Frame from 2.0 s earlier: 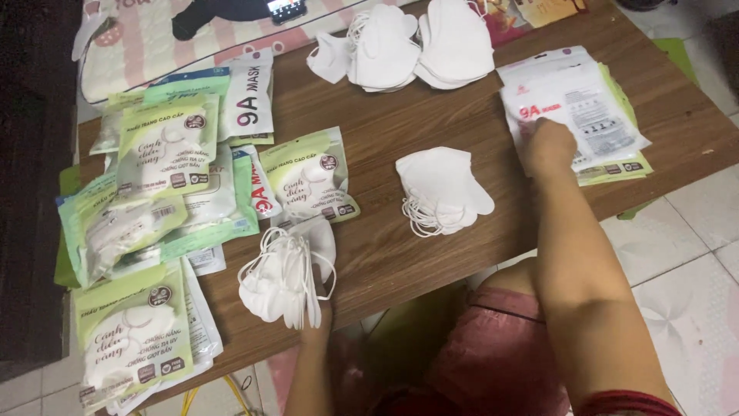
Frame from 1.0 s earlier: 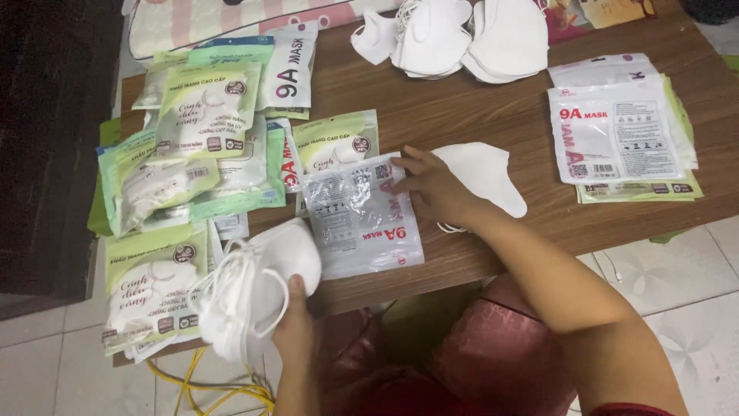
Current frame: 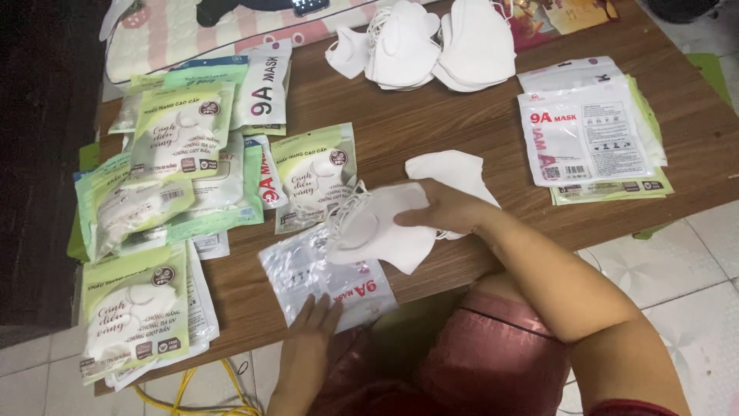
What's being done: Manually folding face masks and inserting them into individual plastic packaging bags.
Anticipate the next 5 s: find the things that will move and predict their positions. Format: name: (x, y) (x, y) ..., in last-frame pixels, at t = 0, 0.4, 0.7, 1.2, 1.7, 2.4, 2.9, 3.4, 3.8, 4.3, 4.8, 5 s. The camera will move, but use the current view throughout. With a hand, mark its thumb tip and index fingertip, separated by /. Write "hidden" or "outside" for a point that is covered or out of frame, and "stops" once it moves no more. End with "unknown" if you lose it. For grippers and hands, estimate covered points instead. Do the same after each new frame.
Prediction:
white 9A mask plastic bag: (327, 281) (296, 283) (303, 280) (311, 285) (327, 287) (310, 274) (314, 263) (336, 277) (394, 314) (370, 291) (355, 286) (350, 285)
bunch of folded white masks: (383, 226) (404, 211) (404, 206) (388, 300) (407, 332) (371, 266) (372, 275) (339, 265) (397, 316) (373, 297) (358, 293) (353, 289)
left hand: (343, 338)/(338, 306) (329, 299)/(328, 290) (345, 290)/(332, 275) (364, 283)/(358, 272) (361, 299)/(362, 277) (321, 280)/(319, 262) (344, 272)/(331, 249) (388, 288)/(371, 257) (376, 292)/(334, 256) (318, 286)/(325, 276) (315, 283)/(318, 279) (306, 282)/(309, 277)
right hand: (404, 222)/(394, 198) (421, 203)/(403, 174) (417, 200)/(406, 169) (384, 283)/(369, 268) (408, 308)/(376, 301) (387, 246)/(376, 232) (363, 263)/(367, 243) (368, 273)/(365, 266) (373, 283)/(376, 281) (378, 230)/(377, 223) (376, 245)/(370, 245) (372, 246)/(367, 245)

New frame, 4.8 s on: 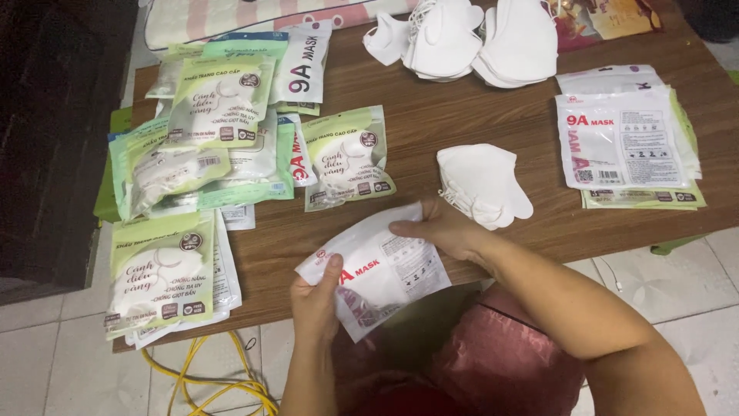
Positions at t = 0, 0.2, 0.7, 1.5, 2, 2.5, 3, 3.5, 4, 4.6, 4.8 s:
white 9A mask plastic bag: (373, 270) (368, 269) (375, 185) (332, 162) stops
bunch of folded white masks: (375, 277) (371, 273) (373, 194) hidden hidden hidden hidden hidden hidden hidden hidden
white folded face mask: (483, 179) (483, 179) (483, 179) (483, 179) (483, 179) (480, 171) (431, 257) (395, 270) (389, 275) stops
left hand: (333, 264)/(336, 261) (325, 262)/(327, 258) (295, 257)/(288, 244) (307, 258)/(300, 246) (315, 261)/(308, 247) (336, 261)/(330, 245) (402, 247)/(384, 221) (366, 257)/(369, 246) (361, 263)/(362, 254) stops
right hand: (399, 231)/(391, 231) (394, 232)/(389, 231) (403, 192)/(401, 182) (409, 143)/(427, 134) (465, 189)/(483, 129) (482, 153)/(484, 138) (414, 239)/(409, 224) (464, 170)/(483, 131) (455, 181)/(466, 153) (457, 175)/(459, 149) (464, 159)/(458, 148)

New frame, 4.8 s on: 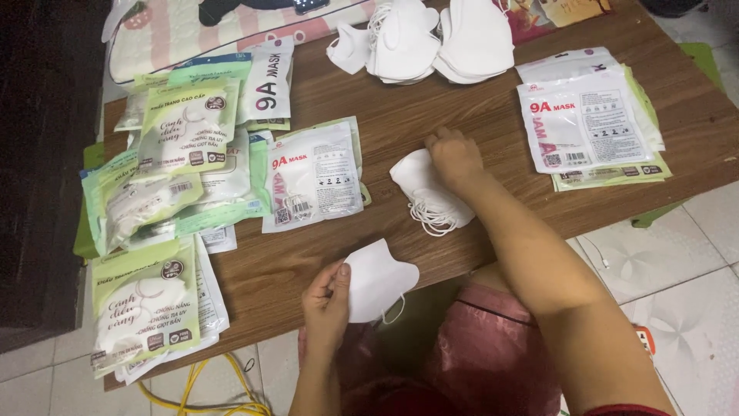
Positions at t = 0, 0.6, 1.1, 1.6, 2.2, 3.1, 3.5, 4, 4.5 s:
white folded face mask: (378, 280) (376, 277) (367, 270) (358, 252) hidden hidden hidden hidden hidden
white folded face mask: (427, 181) (421, 183) (386, 177) (372, 259) (364, 264) (352, 251) (354, 258) (351, 279) (345, 207)
left hand: (345, 273)/(347, 263) (343, 272)/(345, 262) (334, 269)/(336, 259) (330, 253)/(340, 246) (341, 258)/(349, 246) (315, 252)/(302, 237) (320, 252)/(311, 242) (332, 249)/(327, 239) (348, 209)/(354, 202)
right hand: (442, 157)/(435, 148) (439, 166)/(434, 156) (426, 166)/(420, 152) (374, 239)/(377, 232) (366, 250)/(371, 241) (350, 238)/(342, 215) (352, 232)/(340, 205) (344, 252)/(338, 238) (427, 161)/(426, 149)

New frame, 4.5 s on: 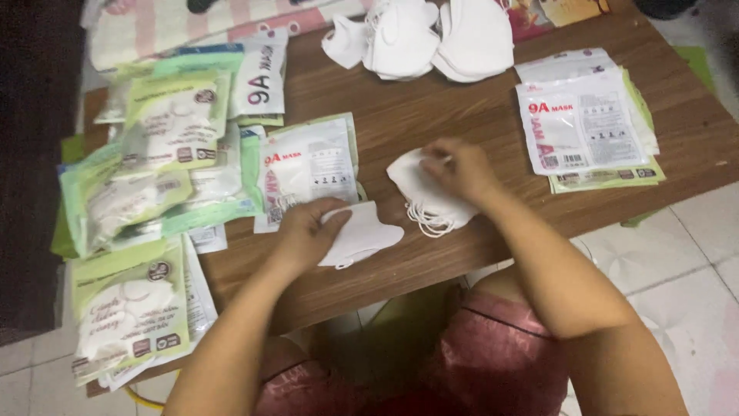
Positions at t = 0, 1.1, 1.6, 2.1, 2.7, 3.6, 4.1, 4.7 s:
white folded face mask: (358, 235) (365, 232) (340, 210) (350, 211) hidden hidden hidden hidden
white folded face mask: (427, 183) (427, 179) (424, 187) (367, 237) (363, 229) (335, 217) (334, 218) (326, 214)
white folded face mask: hidden hidden hidden (403, 167) (403, 167) (403, 167) (402, 178) (357, 200)
left hand: (346, 215)/(352, 208) (358, 214)/(362, 209) (321, 195)/(330, 188) (340, 205)/(352, 203) (346, 212)/(352, 205) (314, 198)/(322, 191) (314, 199)/(322, 192) (305, 194)/(315, 186)
right hand: (427, 166)/(427, 154) (444, 172)/(445, 161) (442, 166)/(444, 158) (377, 219)/(385, 214) (386, 200)/(388, 190) (431, 174)/(445, 144) (440, 178)/(439, 155) (415, 183)/(421, 173)

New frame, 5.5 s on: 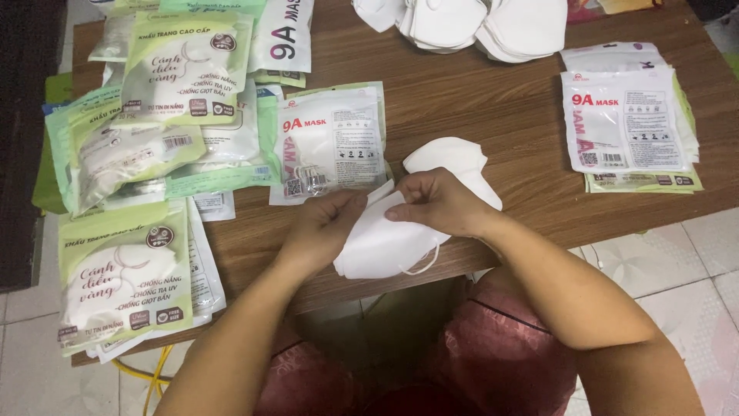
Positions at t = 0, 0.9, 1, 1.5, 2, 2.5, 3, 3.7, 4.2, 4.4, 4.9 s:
white folded face mask: (385, 239) (368, 217) (367, 216) (368, 218) (358, 215) (361, 210) hidden hidden hidden hidden hidden
white folded face mask: (450, 164) (450, 164) (450, 164) (450, 176) (448, 145) (395, 237) (385, 240) (364, 216) stops
left hand: (361, 198)/(372, 201) (348, 194)/(356, 184) (348, 196)/(356, 185) (347, 197)/(355, 188) (340, 191)/(349, 183) (352, 193)/(359, 187) (362, 198)/(369, 199) (347, 195)/(351, 185) stops
right hand: (389, 218)/(401, 216) (455, 174)/(469, 138) (456, 173)/(468, 138) (464, 168)/(466, 137) (472, 140)/(471, 128) (399, 217)/(406, 210) (393, 217)/(398, 212) (452, 179)/(465, 146) (454, 178)/(464, 138) (455, 175)/(465, 136) (460, 175)/(468, 137)

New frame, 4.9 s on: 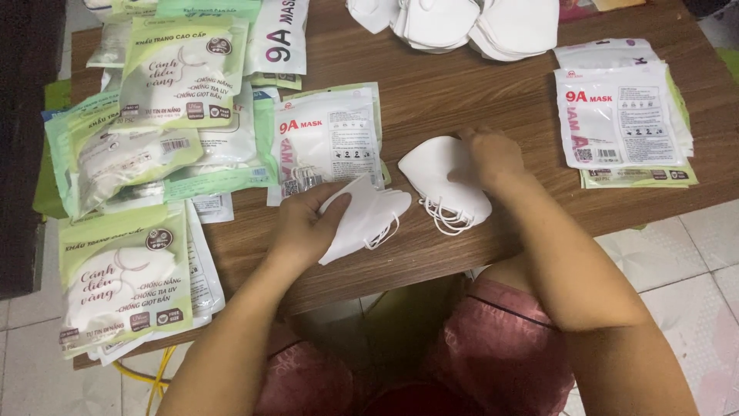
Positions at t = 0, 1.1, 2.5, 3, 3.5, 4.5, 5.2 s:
white folded face mask: (442, 176) (411, 159) (380, 231) (372, 225) (372, 229) (352, 224) hidden
white folded face mask: hidden (441, 173) (441, 173) (441, 173) (440, 184) (406, 236) (386, 242)
left hand: (342, 197)/(349, 187) (337, 193)/(343, 185) (363, 203)/(363, 197) (352, 203)/(357, 196) (353, 204)/(357, 196) (348, 199)/(354, 192) (358, 201)/(368, 204)
right hand: (456, 174)/(463, 136) (446, 156)/(447, 137) (393, 205)/(394, 199) (444, 180)/(454, 144) (454, 175)/(456, 143) (407, 218)/(408, 209) (386, 225)/(398, 223)

